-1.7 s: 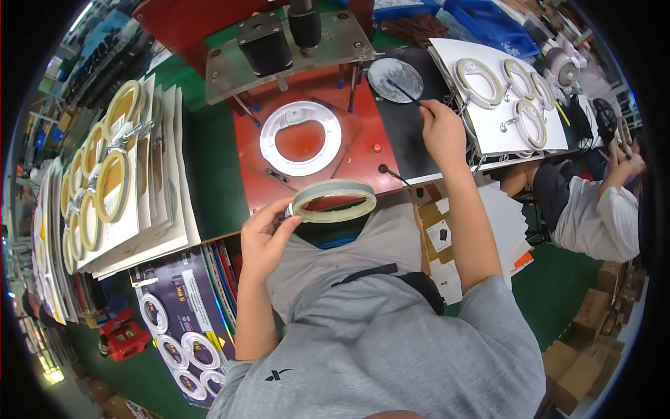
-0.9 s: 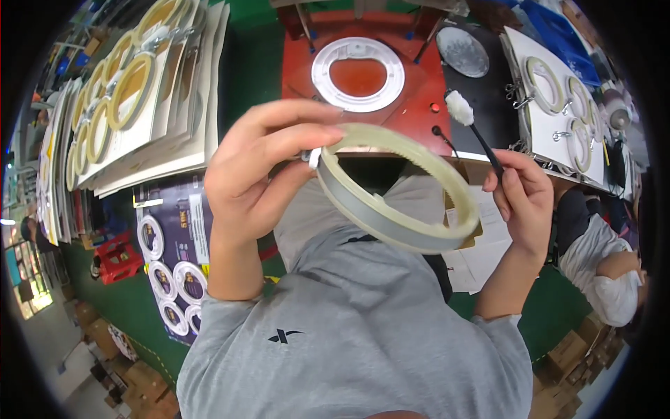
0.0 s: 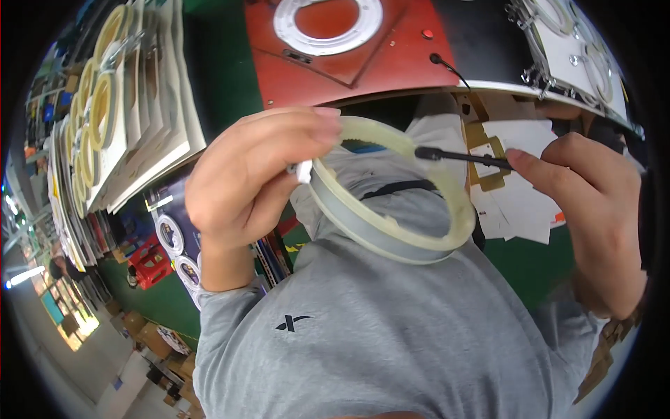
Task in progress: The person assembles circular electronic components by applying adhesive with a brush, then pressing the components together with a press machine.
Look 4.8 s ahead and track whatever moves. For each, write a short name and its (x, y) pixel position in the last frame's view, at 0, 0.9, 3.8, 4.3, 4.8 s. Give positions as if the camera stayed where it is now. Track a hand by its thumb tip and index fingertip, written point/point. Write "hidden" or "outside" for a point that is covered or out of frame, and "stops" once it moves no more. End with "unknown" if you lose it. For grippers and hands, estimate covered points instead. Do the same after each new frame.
black brush: (466, 158) (471, 7) outside stops
pale yellow toothed ring: (387, 190) (358, 126) outside outside (295, 8)
left hand: (308, 163)/(317, 131) (292, 138)/(289, 107) (356, 15)/outside (379, 12)/outside (368, 13)/outside
right hand: (543, 196)/(523, 152) (486, 26)/(489, 20) unknown

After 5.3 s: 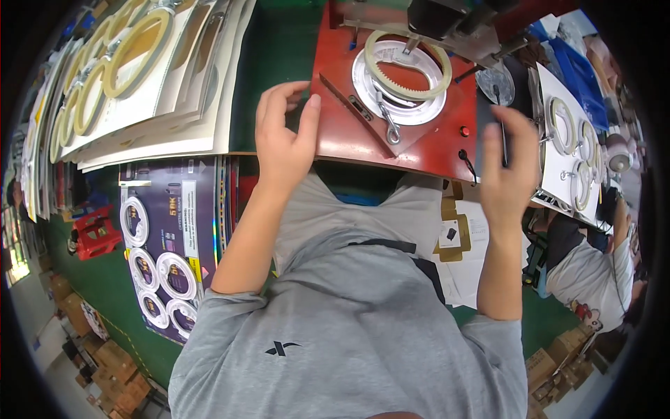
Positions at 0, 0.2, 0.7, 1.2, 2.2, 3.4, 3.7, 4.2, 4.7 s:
pale yellow toothed ring: (407, 64) (407, 64) (407, 64) (409, 66) (402, 66) (405, 77) (403, 79) (406, 77) (402, 80)
left hand: (322, 101)/(312, 85) (314, 105)/(308, 91) (309, 107)/(307, 95) (351, 102)/(347, 85) (374, 106)/(375, 99) (362, 129)/(375, 104) (362, 112)/(362, 93) (373, 72)/(377, 56) (369, 72)/(377, 60)
right hand: (495, 133)/(504, 113) (464, 155)/(470, 129) (466, 150)/(474, 125) (448, 114)/(447, 94) (414, 101)/(409, 88) (409, 117)/(402, 103) (403, 117)/(398, 102) (407, 122)/(396, 102) (403, 77)/(429, 49)

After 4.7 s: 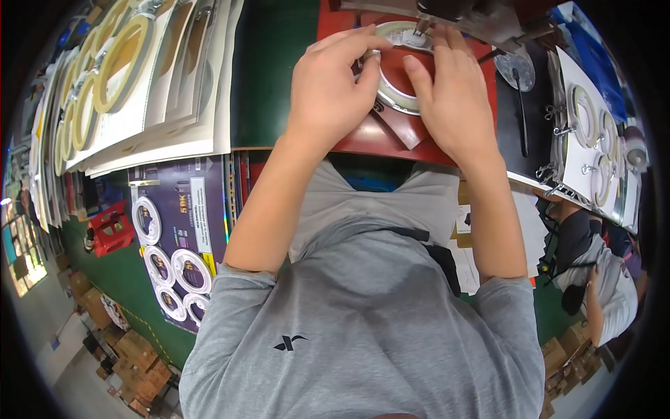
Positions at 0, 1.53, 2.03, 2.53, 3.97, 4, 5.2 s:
pale yellow toothed ring: (410, 63) (393, 58) (406, 124) (478, 160) (577, 176) (576, 174) hidden
white ring housing: (410, 69) (402, 64) (423, 144) (502, 175) (576, 178) (576, 176) hidden
left hand: (373, 56)/(381, 42) (367, 50)/(347, 35) (373, 155)/(377, 123) (457, 199)/(459, 169) (421, 208)/(417, 205) (420, 209)/(417, 204) (186, 220)/(178, 228)

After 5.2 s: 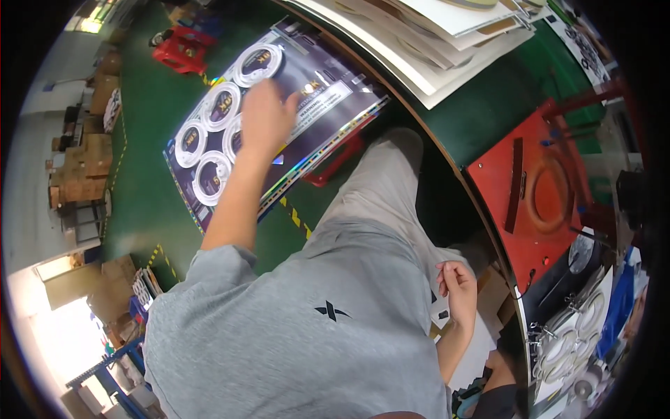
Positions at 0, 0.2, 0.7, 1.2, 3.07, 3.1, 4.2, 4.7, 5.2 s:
black brush: (560, 281) (560, 281) (560, 281) (560, 281) (560, 281) (560, 281) (560, 281) (575, 259) (570, 255)
white ring housing: (241, 139) (247, 133) (522, 184) (558, 200) (550, 195) stops
yellow toothed ring: outside outside outside outside (434, 225) (438, 228) (520, 273) (502, 233) (500, 232)
left hand: (298, 100)/(282, 97) (280, 140)/(252, 142) (479, 124)/(477, 148) (532, 231)/(546, 226) (431, 190)/(417, 208) (432, 195)/(415, 212) (486, 236)/(504, 225) (482, 206)/(495, 194) (481, 206)/(495, 196)
right hand: (448, 265)/(439, 270) (455, 252)/(447, 257) (459, 254)/(450, 254) (491, 269)/(483, 266) (426, 247)/(407, 255) (437, 251)/(415, 261) (556, 295)/(539, 284) (565, 272)/(565, 276) (565, 276)/(564, 277)

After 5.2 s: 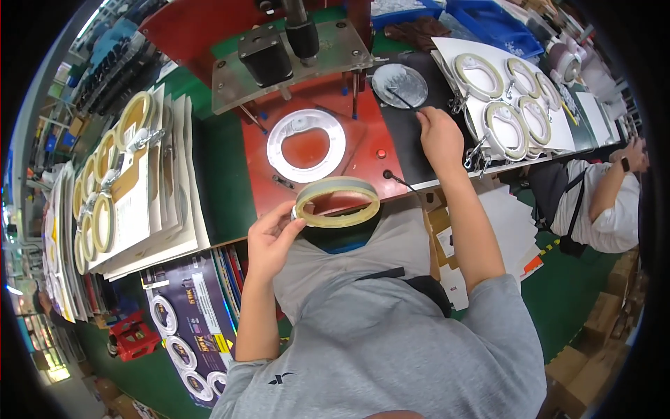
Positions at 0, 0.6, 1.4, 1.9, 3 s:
black brush: (403, 101) (417, 167) (381, 226) (413, 292) (411, 123)
yellow toothed ring: (336, 203) (353, 244) (342, 266) (343, 291) (304, 211)
left hand: (302, 221)/(300, 202) (280, 238)/(282, 212) (275, 265)/(273, 244) (305, 300)/(310, 291) (265, 216)/(259, 202)
right hand: (423, 112)/(425, 112) (449, 186)/(434, 173) (449, 237)/(426, 213) (449, 243)/(433, 242) (372, 161)/(376, 152)

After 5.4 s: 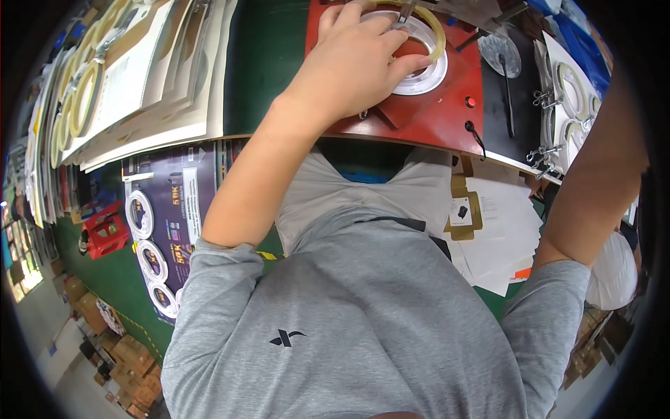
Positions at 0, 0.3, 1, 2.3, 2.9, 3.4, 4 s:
yellow toothed ring: (400, 30) (437, 38) (408, 34) (403, 31) (408, 35) (411, 38) (416, 41)
left hand: (423, 61)/(414, 33) (459, 66)/(449, 44) (322, 80)/(313, 62) (399, 78)/(404, 67) (375, 75)/(378, 66) (374, 79)/(380, 73) (370, 90)/(383, 70)

